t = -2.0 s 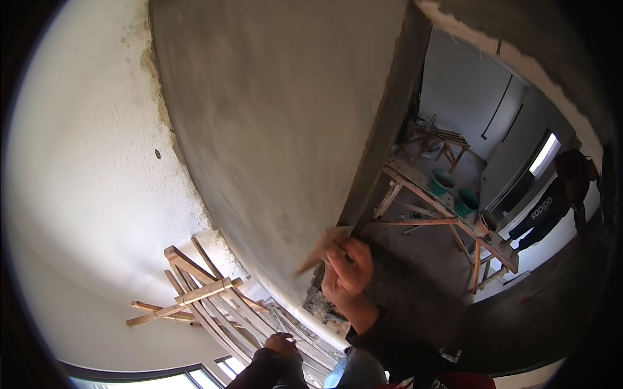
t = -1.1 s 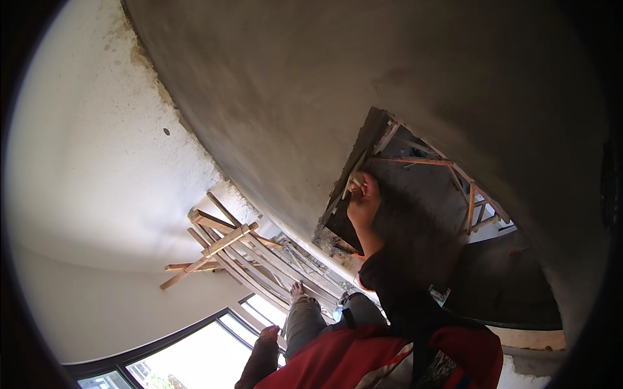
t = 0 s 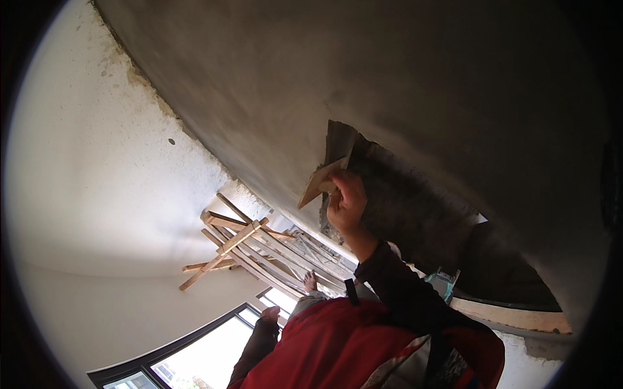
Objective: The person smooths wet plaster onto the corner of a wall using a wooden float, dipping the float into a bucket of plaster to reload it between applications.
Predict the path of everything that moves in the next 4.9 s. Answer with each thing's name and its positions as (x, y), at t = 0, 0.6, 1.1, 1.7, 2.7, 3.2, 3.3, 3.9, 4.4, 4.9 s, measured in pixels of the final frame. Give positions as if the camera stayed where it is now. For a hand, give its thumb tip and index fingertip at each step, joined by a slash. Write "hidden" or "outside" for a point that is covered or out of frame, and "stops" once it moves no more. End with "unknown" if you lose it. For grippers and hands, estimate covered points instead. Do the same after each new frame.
wooden plastering float: (321, 182) (333, 171) (316, 182) (359, 152) (354, 147) (356, 149) (353, 152) (328, 163) (329, 154) (322, 153)
left hand: (279, 307)/(279, 307) (275, 302)/(276, 302) (273, 297)/(275, 300) (276, 301)/(275, 301) (274, 297)/(275, 302) (276, 294)/(277, 296) (273, 294)/(275, 296) (269, 300)/(268, 301) (266, 299)/(266, 301) (265, 299)/(264, 298)
right hand: (336, 186)/(335, 176) (346, 178)/(343, 166) (335, 184)/(331, 173) (363, 167)/(367, 154) (360, 162)/(363, 147) (361, 162)/(363, 147) (357, 162)/(362, 150) (349, 167)/(349, 155) (343, 180)/(337, 159) (335, 179)/(329, 163)

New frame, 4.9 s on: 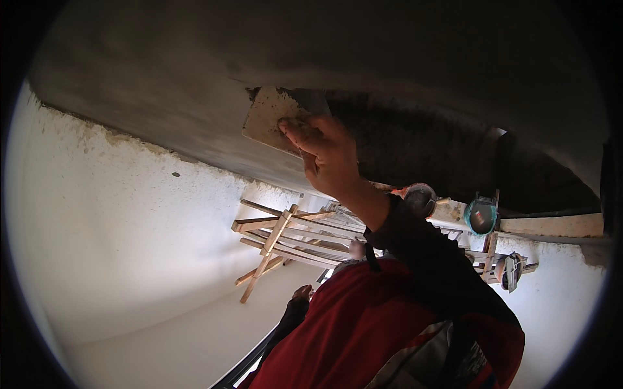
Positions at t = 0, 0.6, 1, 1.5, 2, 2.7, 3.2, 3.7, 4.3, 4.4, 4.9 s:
wooden plastering float: (277, 123) (311, 118) (237, 148) (252, 138) (258, 131) (295, 95) (305, 86) (301, 91) (314, 99) (292, 113) (301, 117)
left hand: (311, 284)/(311, 284) (313, 283)/(312, 283) (314, 283)/(314, 283) (317, 287)/(317, 287) (316, 285)/(317, 286) (319, 283)/(318, 283) (321, 288)/(321, 285) (321, 286)/(321, 283) (326, 283)/(328, 283) (325, 288)/(328, 288) (337, 280)/(338, 281)
right hand: (305, 142)/(287, 128) (321, 125)/(313, 108) (270, 134)/(250, 135) (280, 122)/(263, 122) (282, 116)/(270, 111) (316, 92)/(300, 85) (329, 87)/(312, 81) (325, 90)/(305, 84) (329, 89)/(306, 82) (308, 90)/(281, 88) (315, 101)/(300, 93)

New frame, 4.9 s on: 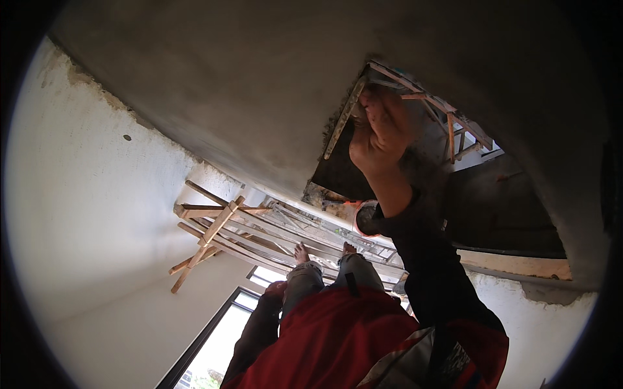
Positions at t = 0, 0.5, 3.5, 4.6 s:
wooden plastering float: (347, 117) (397, 169) (427, 246) (313, 185)
left hand: (288, 286)/(288, 287) (297, 235)/(292, 231) unknown
right hand: (365, 104)/(362, 91) (402, 168)/(403, 158) (430, 254)/(429, 253) (313, 187)/(317, 181)

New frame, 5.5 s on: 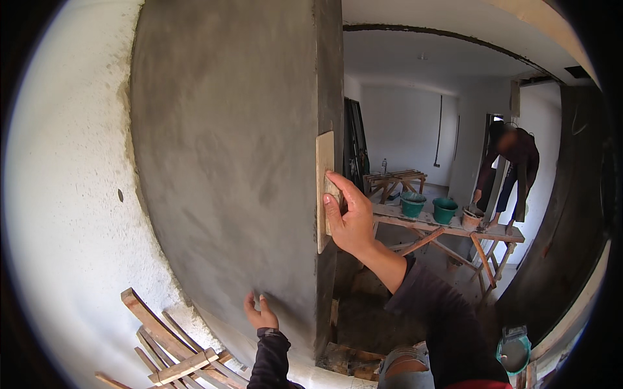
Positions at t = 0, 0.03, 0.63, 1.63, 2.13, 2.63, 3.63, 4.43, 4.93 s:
wooden plastering float: (326, 193) (325, 185) (322, 30) (319, 75) (323, 185) (321, 326) (320, 347) (330, 356) (324, 333)
left hand: (262, 297)/(252, 294) (261, 298)/(251, 295) (257, 300)/(247, 298) (264, 301)/(253, 298) (266, 297)/(255, 294) (261, 308)/(254, 302) outside/(422, 388) outside outside/(408, 388)
right hand: (327, 191)/(330, 168) (326, 178)/(329, 155) (321, 15)/(322, 6) (321, 67)/(324, 49) (324, 193)/(327, 172) (323, 329)/(327, 319) (319, 348)/(324, 345) (331, 354)/(331, 353) (322, 337)/(322, 337)

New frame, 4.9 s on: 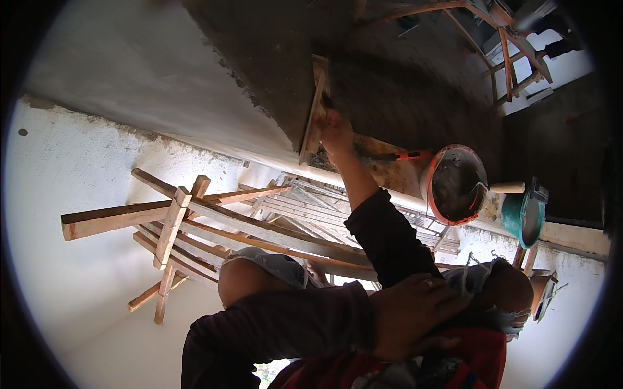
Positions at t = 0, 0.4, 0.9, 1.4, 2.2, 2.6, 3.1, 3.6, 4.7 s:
wooden plastering float: (313, 115) (390, 86) (476, 208) (480, 214) (470, 218) (476, 212) (357, 158) (307, 184) (310, 180)
left hand: (448, 340)/(461, 292) (455, 339)/(476, 294) (409, 323)/(421, 283) (411, 314)/(429, 273) (411, 312)/(427, 271) (413, 313)/(420, 277) (417, 310)/(427, 277) (399, 299)/(405, 266) (398, 295)/(410, 271)
right hand: (310, 122)/(311, 121) (392, 70)/(386, 72) (477, 197)/(472, 194) (476, 206)/(475, 208) (475, 207)/(470, 208) (411, 245)/(417, 232) (362, 164)/(351, 145) (309, 187)/(310, 166) (312, 185)/(312, 165)

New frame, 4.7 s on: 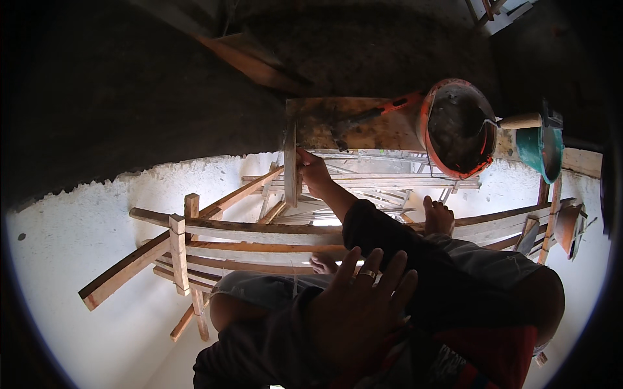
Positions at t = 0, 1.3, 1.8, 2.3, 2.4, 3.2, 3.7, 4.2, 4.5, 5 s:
wooden plastering float: (292, 163) (218, 137) (193, 146) (103, 213) (170, 158) hidden hidden hidden hidden hidden
left hand: (399, 308)/(411, 276) (407, 319)/(416, 277) (406, 310)/(419, 269) (408, 320)/(428, 282) (408, 322)/(429, 285) (404, 285)/(410, 255) (408, 256)/(415, 218) (395, 237)/(399, 202) (392, 235)/(396, 199) unknown
right hand: (296, 169)/(290, 146) (244, 153)/(224, 113) (225, 163)/(190, 136) (161, 205)/(113, 165) (182, 173)/(141, 127) unknown

